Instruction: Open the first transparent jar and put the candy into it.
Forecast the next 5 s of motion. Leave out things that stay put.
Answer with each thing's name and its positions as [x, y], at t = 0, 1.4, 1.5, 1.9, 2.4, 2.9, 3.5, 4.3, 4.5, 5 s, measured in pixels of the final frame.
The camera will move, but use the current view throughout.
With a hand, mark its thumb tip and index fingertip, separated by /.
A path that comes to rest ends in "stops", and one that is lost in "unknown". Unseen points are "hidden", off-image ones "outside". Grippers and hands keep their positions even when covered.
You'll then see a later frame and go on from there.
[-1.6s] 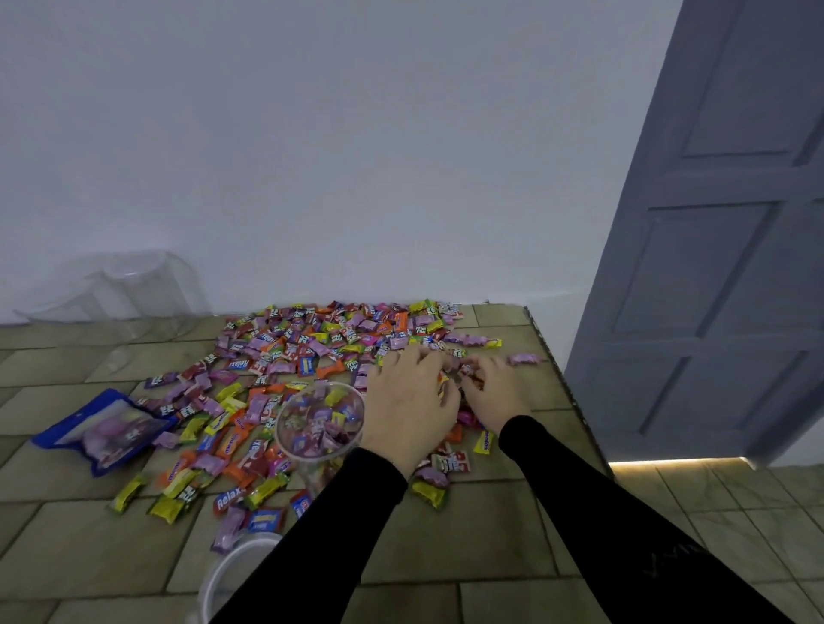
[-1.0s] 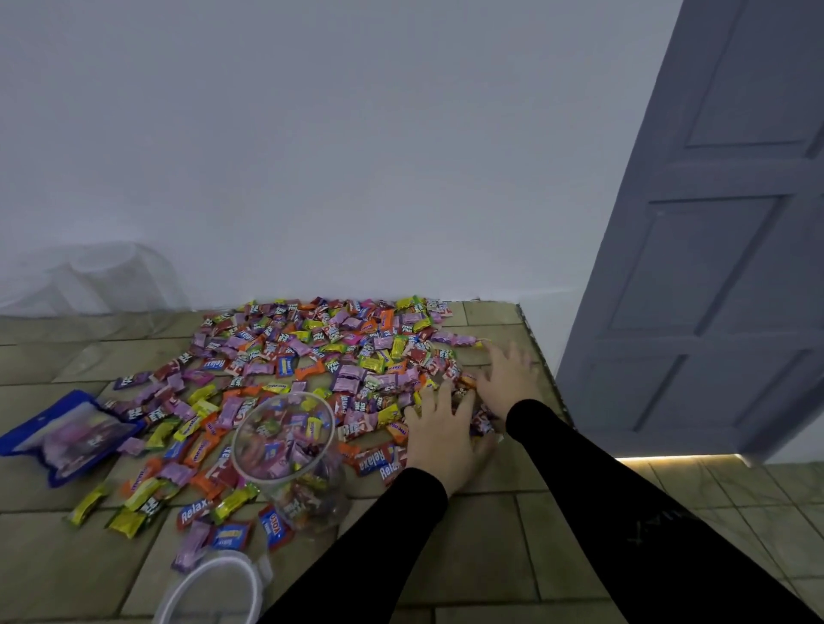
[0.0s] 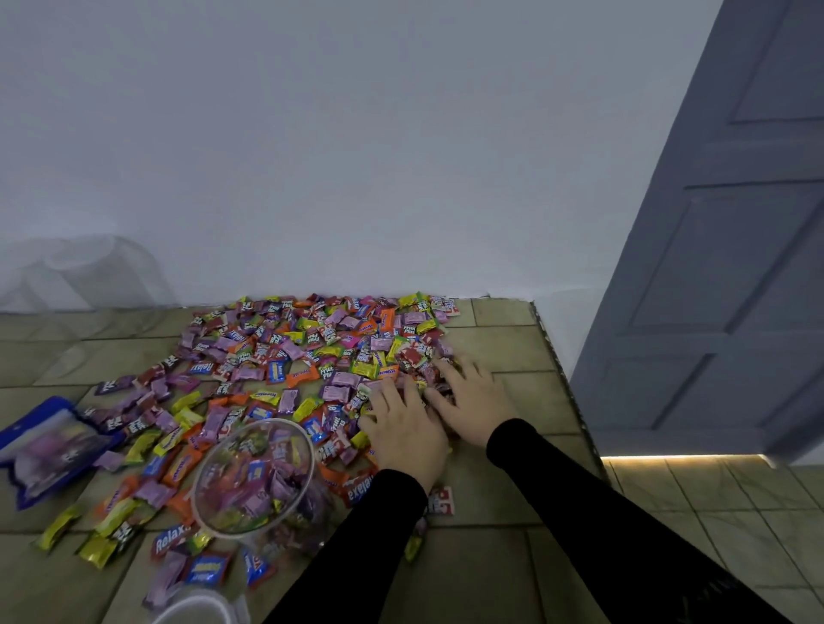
handful of candies with purple wrappers: hidden [427, 326] [411, 321] [303, 349] [268, 385] [262, 385] [249, 392] [238, 426] [221, 420] [217, 439]
handful of candies with dark red wrappers: hidden hidden hidden [197, 354] [162, 420] [178, 427] hidden hidden hidden hidden
left hand: [430, 431]/[410, 406] [387, 342]/[396, 285] [369, 313]/[373, 263] [222, 344]/[219, 300] [188, 404]/[180, 371] [209, 407]/[207, 403] [189, 432]/[235, 423] [209, 420]/[280, 421] [215, 424]/[279, 419] [216, 419]/[274, 424]
right hand: [426, 385]/[434, 359] [438, 296]/[430, 352] [426, 286]/[421, 353] [327, 313]/[318, 398] [295, 350]/[279, 430] [281, 348]/[272, 429] [267, 349]/[264, 431] [250, 382]/[249, 389] [225, 389]/[214, 427] [199, 453]/[202, 440]

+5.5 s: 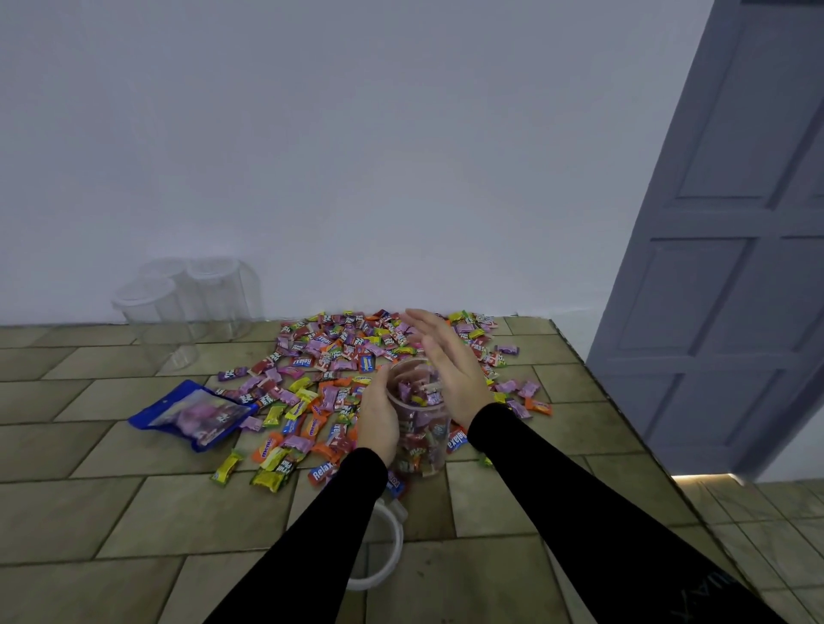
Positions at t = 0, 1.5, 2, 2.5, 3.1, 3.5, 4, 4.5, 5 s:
handful of candies with yellow wrappers: hidden hidden [499, 373] [501, 309] [474, 283] [443, 303] [436, 309] stops
handful of mixed wrapped candies: hidden hidden hidden hidden [410, 320] [397, 338] [390, 338] [387, 356] hidden
left hand: [386, 362]/[427, 366] [490, 456]/[494, 435] [482, 390]/[490, 367] [486, 327]/[492, 306] [432, 317]/[423, 300] [411, 338]/[403, 318] [403, 334]/[398, 320] [414, 346]/[403, 343] [411, 349]/[410, 330]
right hand: [423, 334]/[409, 313] [492, 397]/[481, 384] [498, 370]/[491, 359] [504, 306]/[499, 298] [479, 278]/[468, 271] [446, 297]/[440, 289] [435, 306]/[432, 297] stops

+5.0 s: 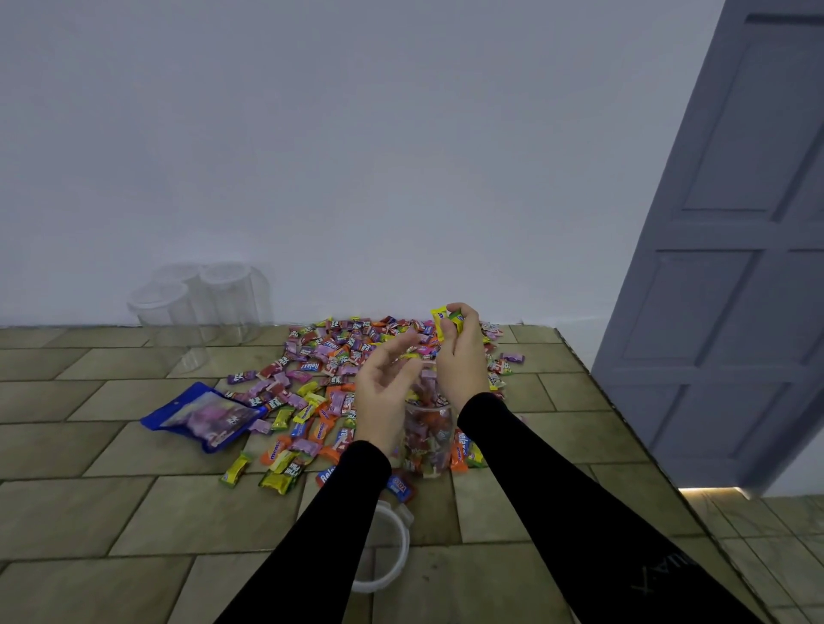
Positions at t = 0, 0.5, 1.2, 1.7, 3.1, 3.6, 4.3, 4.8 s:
left hand: [420, 355]/[419, 337] [382, 361]/[427, 369] [396, 377]/[421, 366] [395, 380]/[420, 370] [395, 377]/[415, 373] [510, 340]/[520, 325] [538, 405]/[498, 381] [488, 408]/[473, 398]
right hand: [448, 317]/[445, 308] [445, 326]/[438, 317] [419, 367]/[414, 342] [434, 392]/[405, 382] [431, 390]/[426, 380] [501, 367]/[492, 370] [501, 375]/[502, 353] [474, 362]/[466, 357]

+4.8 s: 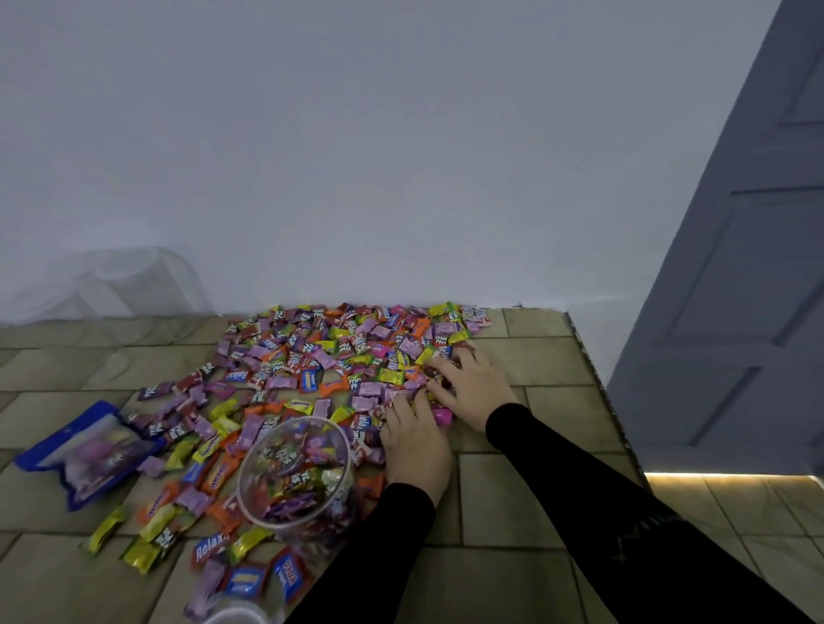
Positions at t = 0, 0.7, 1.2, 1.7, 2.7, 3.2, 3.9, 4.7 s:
handful of yellow and red candies: hidden [456, 370] [472, 371] [417, 321] [344, 363] [352, 360] [336, 364] [276, 410]
left hand: [446, 441]/[430, 422] [406, 410]/[410, 368] [421, 397]/[430, 369] [396, 341]/[398, 321] [237, 391]/[248, 386] [247, 394]/[251, 406] [198, 415]/[274, 403] [210, 420]/[317, 405]
right hand: [428, 380]/[431, 362] [449, 358]/[453, 360] [462, 349]/[460, 358] [430, 312]/[417, 323] [352, 341]/[345, 350] [364, 343]/[362, 349] [350, 343]/[349, 350] [268, 389]/[274, 395]

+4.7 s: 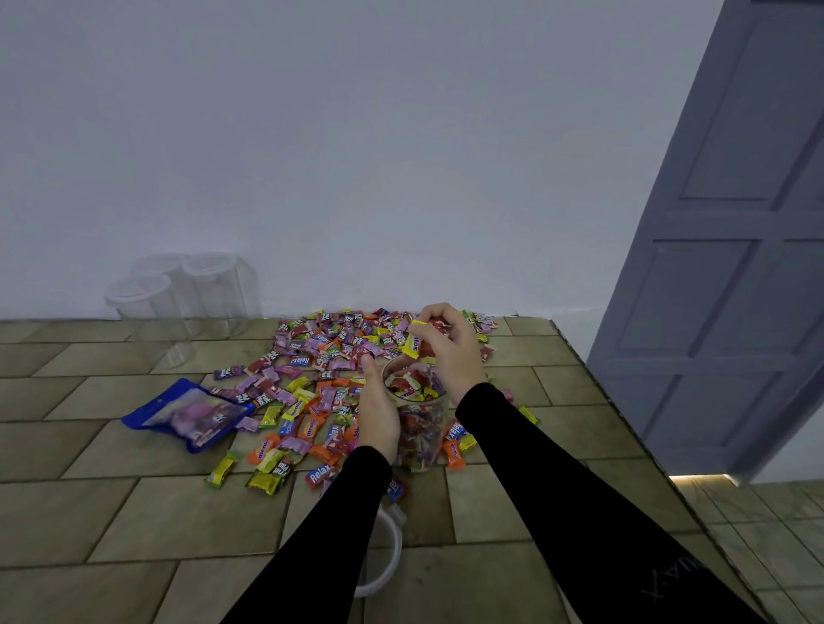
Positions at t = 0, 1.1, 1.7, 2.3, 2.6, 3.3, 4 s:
handful of yellow and red candies: [417, 340] [402, 370] hidden hidden hidden hidden hidden
left hand: [371, 347]/[415, 355] [375, 348]/[405, 357] [375, 351]/[407, 364] [365, 346]/[399, 348] [474, 342]/[482, 335] [468, 431]/[462, 418] [466, 415]/[466, 410]
right hand: [411, 327]/[417, 329] [402, 375]/[391, 372] [403, 371]/[394, 360] [436, 338]/[431, 338] [481, 372]/[476, 362] [524, 413]/[499, 383] [497, 394]/[481, 380]

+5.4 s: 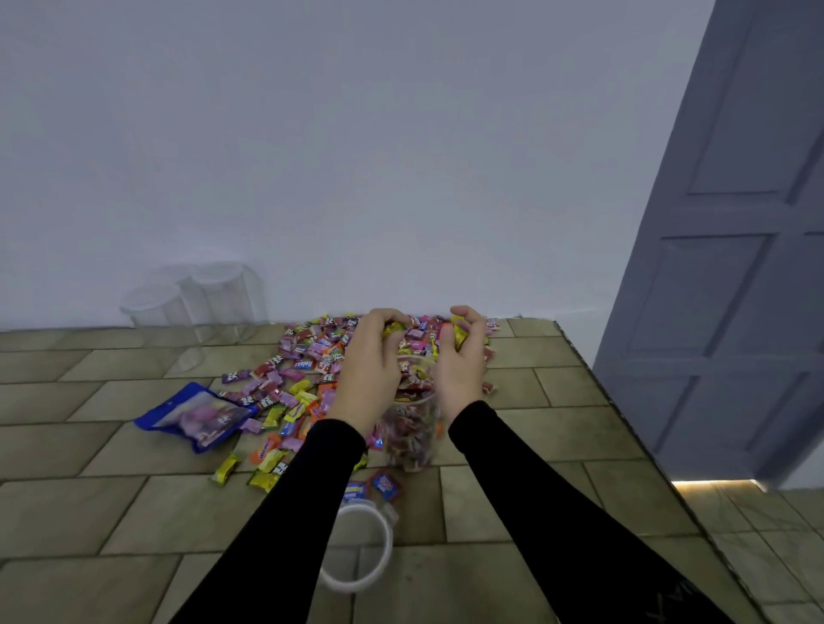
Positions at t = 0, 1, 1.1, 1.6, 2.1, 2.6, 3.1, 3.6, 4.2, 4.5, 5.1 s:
transparent plastic jar: [411, 418] [411, 418] [411, 418] [411, 418] [411, 418] [411, 418] [404, 411] [408, 407] [374, 345] [311, 316] [244, 304]
round clear jar lid: [353, 547] [353, 547] [353, 547] [353, 547] [353, 547] [353, 547] [353, 547] [362, 522] [317, 439] [240, 383] [187, 335]
handful of yellow and pink candies: [457, 332] [414, 348] [405, 356] [398, 377] hidden hidden hidden hidden hidden hidden hidden
left hand: [394, 329]/[408, 323] [421, 408]/[394, 344] [425, 414]/[394, 346] [423, 407]/[395, 348] [421, 407]/[394, 352] [406, 411]/[371, 357] [347, 502]/[338, 502] [359, 478]/[362, 469] [292, 404]/[306, 405] [213, 385]/[224, 368] [179, 349]/[189, 332]
right hand: [447, 326]/[448, 311] [422, 346]/[401, 328] [413, 353]/[392, 337] [389, 351]/[398, 346] [403, 366]/[398, 360] [389, 397]/[431, 327] [371, 418]/[419, 364] [377, 416]/[417, 360] [343, 349]/[382, 303] [277, 320]/[321, 281] [212, 308]/[254, 277]

